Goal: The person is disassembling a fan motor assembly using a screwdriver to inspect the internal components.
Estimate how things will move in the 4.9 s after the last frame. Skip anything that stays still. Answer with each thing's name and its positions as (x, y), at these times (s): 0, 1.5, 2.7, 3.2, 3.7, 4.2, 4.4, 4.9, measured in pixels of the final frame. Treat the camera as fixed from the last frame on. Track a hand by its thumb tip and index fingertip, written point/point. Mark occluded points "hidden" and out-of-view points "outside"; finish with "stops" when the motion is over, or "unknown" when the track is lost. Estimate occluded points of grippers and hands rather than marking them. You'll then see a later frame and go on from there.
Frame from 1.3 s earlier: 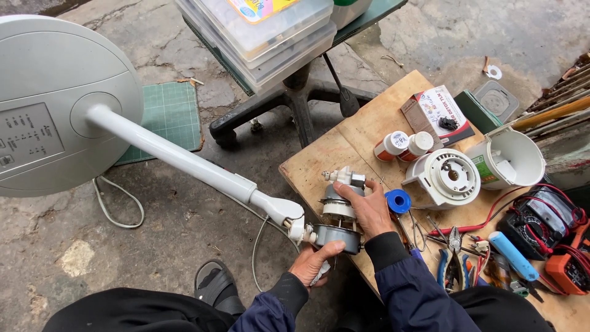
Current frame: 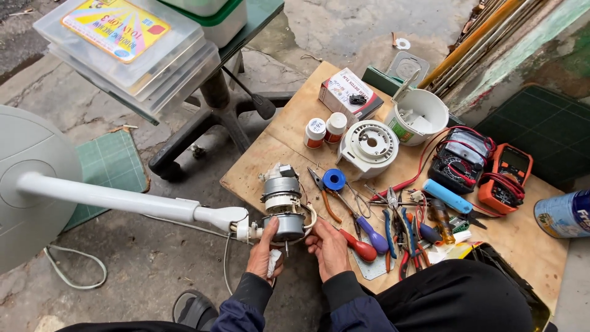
crumpled white tissue: (274, 262) (270, 274) (279, 247) (319, 267) (310, 274) (286, 263) stops
left hand: (276, 220)/(288, 234) (267, 240)/(280, 244) (280, 254)/(279, 238) (315, 273)/(320, 250) (266, 190)/(248, 181) (300, 181)/(257, 171) stops
right hand: (314, 223)/(310, 218) (316, 225)/(320, 217) (335, 236)/(330, 233) (326, 258)/(301, 254) (309, 253)/(296, 254) (287, 246)/(277, 254) (287, 243)/(277, 254) (290, 244)/(283, 258)

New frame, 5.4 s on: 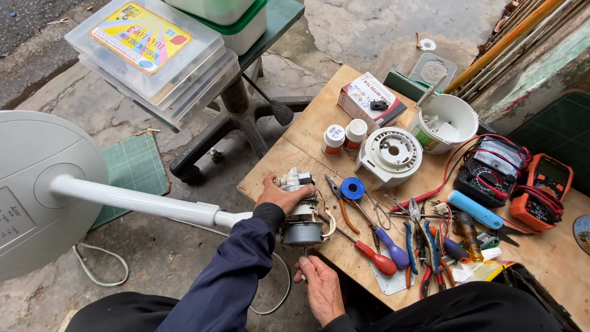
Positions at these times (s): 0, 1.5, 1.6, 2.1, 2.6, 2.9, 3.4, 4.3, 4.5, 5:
rear motor housing with stator and gearbox: (300, 192) (299, 191) (301, 191) (299, 190) (299, 189) (299, 187) (301, 185) (316, 184) (318, 184) (326, 184)
left hand: (313, 188)/(274, 178) (314, 186)/(279, 178) (314, 186)/(279, 177) (314, 185)/(278, 176) (313, 183)/(277, 175) (314, 182)/(278, 176) (317, 183)/(279, 167) (334, 194)/(309, 151) (335, 193)/(313, 153) (338, 200)/(328, 148)
right hand: (303, 258)/(294, 271) (300, 256)/(291, 264) (300, 257)/(292, 267) (299, 259)/(292, 269) (298, 263)/(298, 283) (299, 267)/(298, 287) (301, 272)/(298, 290) (302, 273)/(302, 294) (302, 273)/(302, 293) (305, 276)/(308, 293)

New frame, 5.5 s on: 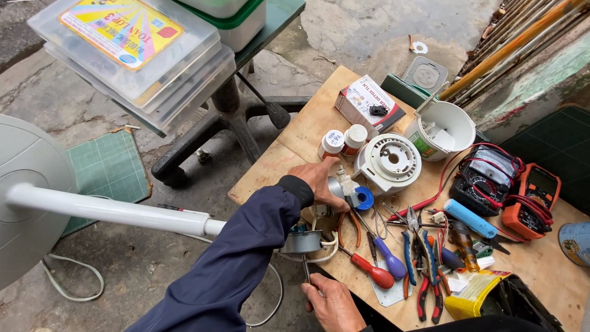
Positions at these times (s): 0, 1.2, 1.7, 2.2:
rear motor housing with stator and gearbox: (336, 192) (325, 198) stops
crumpled white tissue: hidden hidden (346, 292) (340, 311)
rotor with steel shaft: (306, 267) (295, 277) stops
left hand: (347, 210)/(337, 158) (285, 283)/(287, 279) (331, 308)/(327, 280) (344, 316)/(337, 280)
right hand: (303, 285)/(312, 300) (333, 264)/(328, 263) (343, 281)/(336, 270) (345, 294)/(329, 277)

